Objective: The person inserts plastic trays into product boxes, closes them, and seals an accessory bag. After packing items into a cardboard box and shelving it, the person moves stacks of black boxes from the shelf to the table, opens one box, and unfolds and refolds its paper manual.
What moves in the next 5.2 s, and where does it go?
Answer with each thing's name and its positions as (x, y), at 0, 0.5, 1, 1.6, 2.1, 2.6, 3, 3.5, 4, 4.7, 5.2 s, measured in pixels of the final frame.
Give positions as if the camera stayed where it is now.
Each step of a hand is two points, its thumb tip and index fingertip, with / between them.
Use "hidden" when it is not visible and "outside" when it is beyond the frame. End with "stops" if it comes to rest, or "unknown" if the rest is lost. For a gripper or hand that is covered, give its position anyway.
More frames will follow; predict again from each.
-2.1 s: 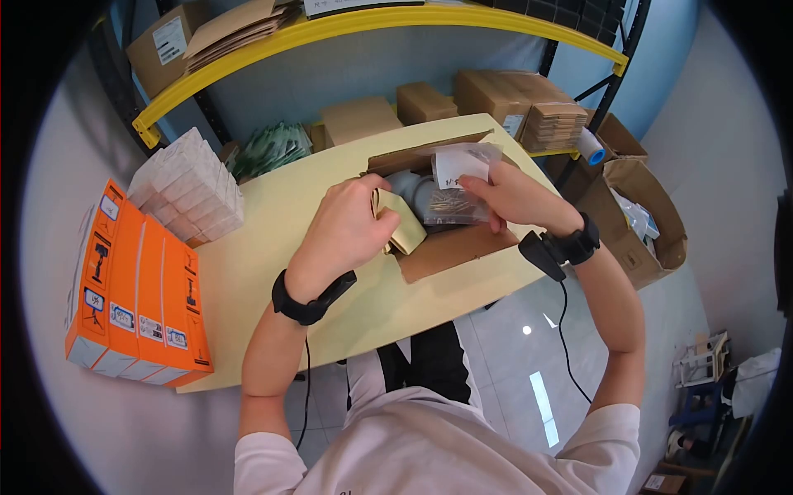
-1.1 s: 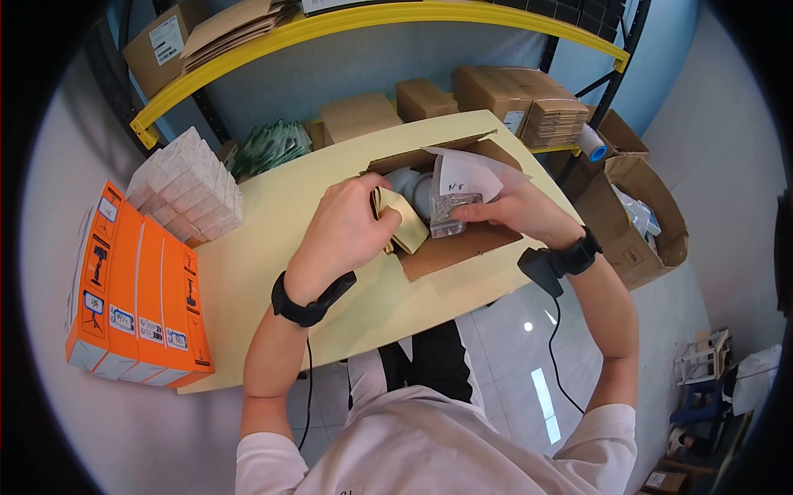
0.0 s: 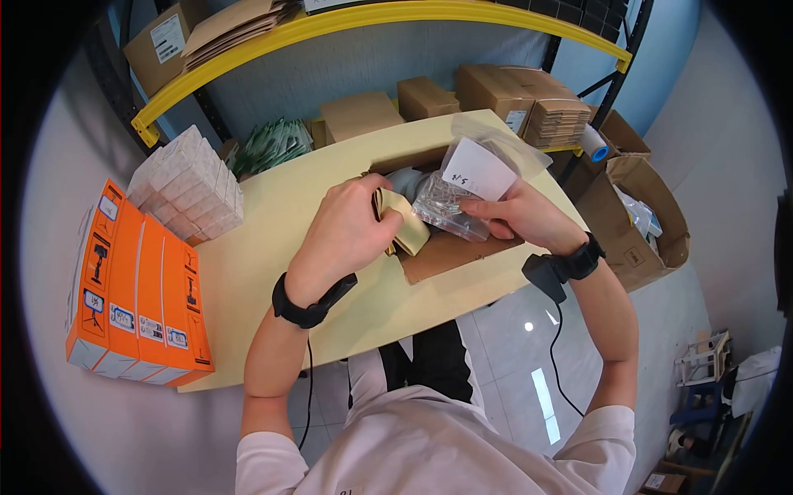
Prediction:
folded yellow-backed sticker sheets: (403, 222) (403, 223) (411, 231) (419, 227) (401, 229) stops
clear bag of screws with white label: (471, 183) (444, 195) (424, 195) hidden hidden hidden hidden hidden hidden hidden hidden
white tape roll: hidden hidden hidden hidden (453, 199) (463, 205) (461, 212) (462, 222) (465, 222) stops
left hand: (387, 213)/(384, 189) (388, 215)/(384, 192) (397, 225)/(393, 199) (408, 219)/(401, 193) (385, 221)/(380, 201) (385, 225)/(380, 206) (385, 225)/(380, 205) stops
right hand: (466, 204)/(460, 203) (477, 202)/(466, 182) (456, 196)/(453, 188) (428, 184)/(425, 177) (458, 228)/(469, 196) (474, 219)/(469, 205) (486, 230)/(468, 192) (486, 249)/(486, 227) (493, 253)/(497, 242) (489, 269)/(493, 269) (483, 276)/(489, 265)

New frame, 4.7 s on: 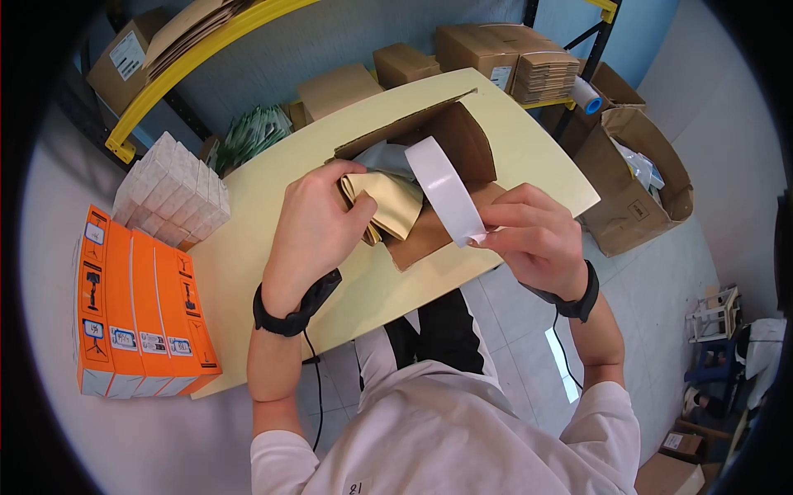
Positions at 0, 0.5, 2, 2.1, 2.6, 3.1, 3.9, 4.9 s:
open cardboard box with handwriting: (419, 186) (418, 185) (423, 197) (420, 197) (418, 196) (407, 196) (400, 198) (394, 201)
folded yellow-backed sticker sheets: (387, 204) (385, 204) (396, 223) (394, 223) (395, 222) (384, 220) (354, 224) (363, 228)
white tape roll: (445, 191) (448, 188) (427, 193) (419, 194) (409, 196) stops
black printed warning card: hidden hidden hidden hidden hidden hidden (398, 210) (420, 215)
left hand: (364, 197)/(357, 177) (362, 197)/(358, 173) (372, 217)/(375, 189) (368, 216)/(372, 188) (371, 215)/(375, 193) (359, 211)/(361, 188) (342, 213)/(335, 189) (344, 224)/(344, 182)
right hand: (481, 236)/(484, 236) (474, 245)/(479, 232) (397, 166)/(384, 150) (394, 168)/(380, 147) (378, 176)/(375, 167) (379, 172)/(364, 158) (443, 224)/(427, 214) (458, 228)/(458, 224)

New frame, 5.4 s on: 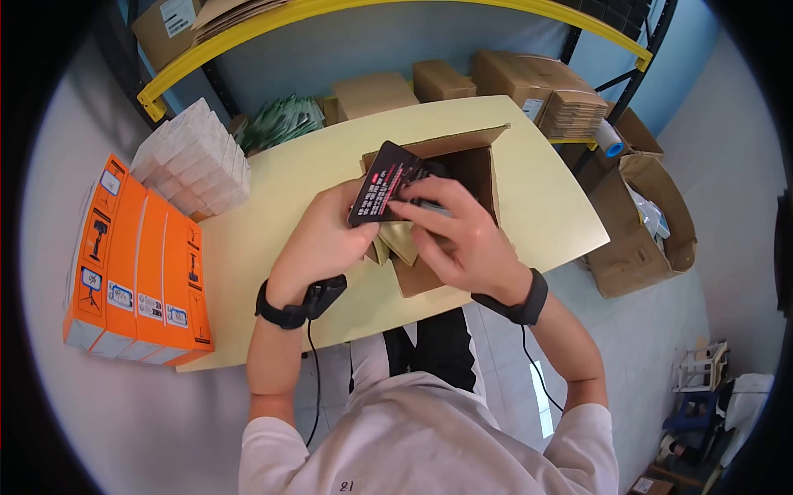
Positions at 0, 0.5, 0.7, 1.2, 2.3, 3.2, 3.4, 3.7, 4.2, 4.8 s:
open cardboard box with handwriting: (436, 204) (430, 207) (431, 200) (436, 196) (437, 197) (392, 156) (382, 165) (381, 165) (380, 171) (385, 187)
folded yellow-backed sticker sheets: (395, 243) (374, 226) (377, 222) (404, 219) (413, 221) (356, 173) (347, 168) (358, 141) (358, 141) (377, 172)
black printed warning card: (390, 183) (424, 162) (442, 152) (448, 154) (449, 147) (375, 146) (375, 146) hidden hidden hidden
left hand: (378, 219)/(384, 198) (370, 207)/(382, 179) (374, 205)/(384, 167) (376, 209)/(382, 167) (379, 206)/(384, 165) (353, 161)/(341, 153) (350, 151)/(323, 148) (343, 118)/(307, 107) (328, 182)/(358, 161) (359, 195)/(373, 171)
right hand: (412, 231)/(404, 202) (446, 178)/(456, 180) (465, 167)/(465, 174) (472, 171)/(463, 169) (474, 165)/(462, 162) (468, 145)/(466, 124) (439, 152)/(439, 127) (423, 169)/(425, 135) (425, 184)/(419, 158) (439, 220)/(431, 186)

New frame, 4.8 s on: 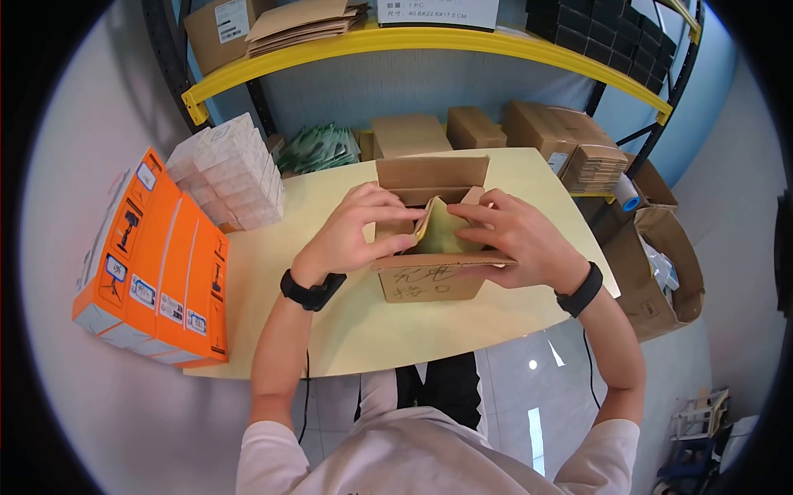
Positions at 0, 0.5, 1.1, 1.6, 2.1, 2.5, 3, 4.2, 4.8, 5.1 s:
open cardboard box with handwriting: (434, 238) (437, 249) (422, 255) (432, 283) stops
folded yellow-backed sticker sheets: (441, 230) (437, 247) (407, 260) (399, 262) (406, 262) (411, 251) (416, 242) (420, 246) (442, 216) (445, 182)
left hand: (404, 239)/(418, 218) (396, 244)/(421, 215) (365, 282)/(414, 282) (360, 284)/(407, 289) (382, 261)/(389, 247) (368, 219)/(361, 222) (358, 203)/(354, 203) (359, 203)/(354, 196) (365, 202)/(361, 199) (325, 182)/(329, 188)
right hand: (474, 271)/(469, 239) (481, 225)/(457, 197) (458, 243)/(439, 230) (449, 244)/(426, 234) (438, 255)/(425, 245) (476, 254)/(469, 250) (476, 239)/(471, 234) (495, 265)/(479, 263) (539, 188)/(540, 170) (590, 150)/(581, 144)

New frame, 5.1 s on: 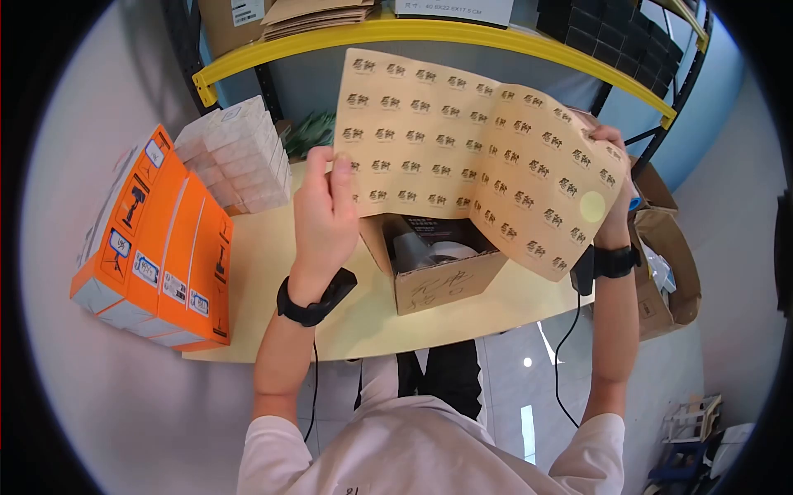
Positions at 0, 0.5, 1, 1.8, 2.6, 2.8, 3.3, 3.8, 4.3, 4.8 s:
folded yellow-backed sticker sheets: (477, 158) (461, 146) (470, 139) (478, 128) (493, 152) (492, 157) (489, 164) (466, 157) (480, 150) (477, 156)
left hand: (348, 159)/(350, 165) (338, 152)/(342, 163) (336, 155)/(336, 166) (320, 147)/(324, 157) (467, 216)/(443, 156) (471, 230)/(448, 143) (471, 224)/(440, 129) (342, 151)/(384, 135) (373, 145)/(382, 131) (382, 149)/(381, 141)
right hand: (600, 144)/(592, 138) (559, 173)/(570, 134) (592, 155)/(596, 140) (589, 171)/(596, 133) (493, 179)/(482, 162) (491, 194)/(475, 174) (485, 184)/(471, 165) (545, 147)/(523, 149) (558, 154)/(541, 156) (562, 164)/(541, 162)

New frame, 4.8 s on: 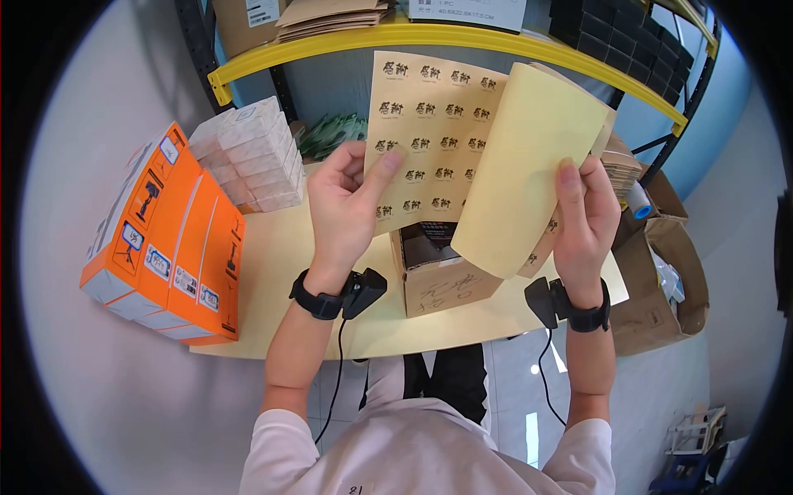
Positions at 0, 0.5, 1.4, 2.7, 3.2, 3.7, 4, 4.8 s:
open cardboard box with handwriting: (444, 266) (444, 266) (444, 266) (444, 266) (444, 266) (444, 266) (462, 254) (449, 258)
folded yellow-backed sticker sheets: (486, 161) (486, 162) (499, 162) (457, 145) (445, 139) (411, 111) (439, 146) (433, 211)
left hand: (393, 152)/(392, 144) (369, 148)/(375, 129) (409, 180)/(390, 159) (437, 149)/(442, 140) (413, 131)/(410, 110) (447, 157)/(443, 135) (436, 171)/(441, 158) (433, 217)/(415, 210)
right hand: (568, 170)/(549, 167) (559, 166)/(541, 166) (558, 169)/(541, 169) (471, 172)/(494, 80) (494, 172)/(468, 124) (490, 172)/(458, 137) (499, 217)/(482, 198) (506, 224)/(501, 206)

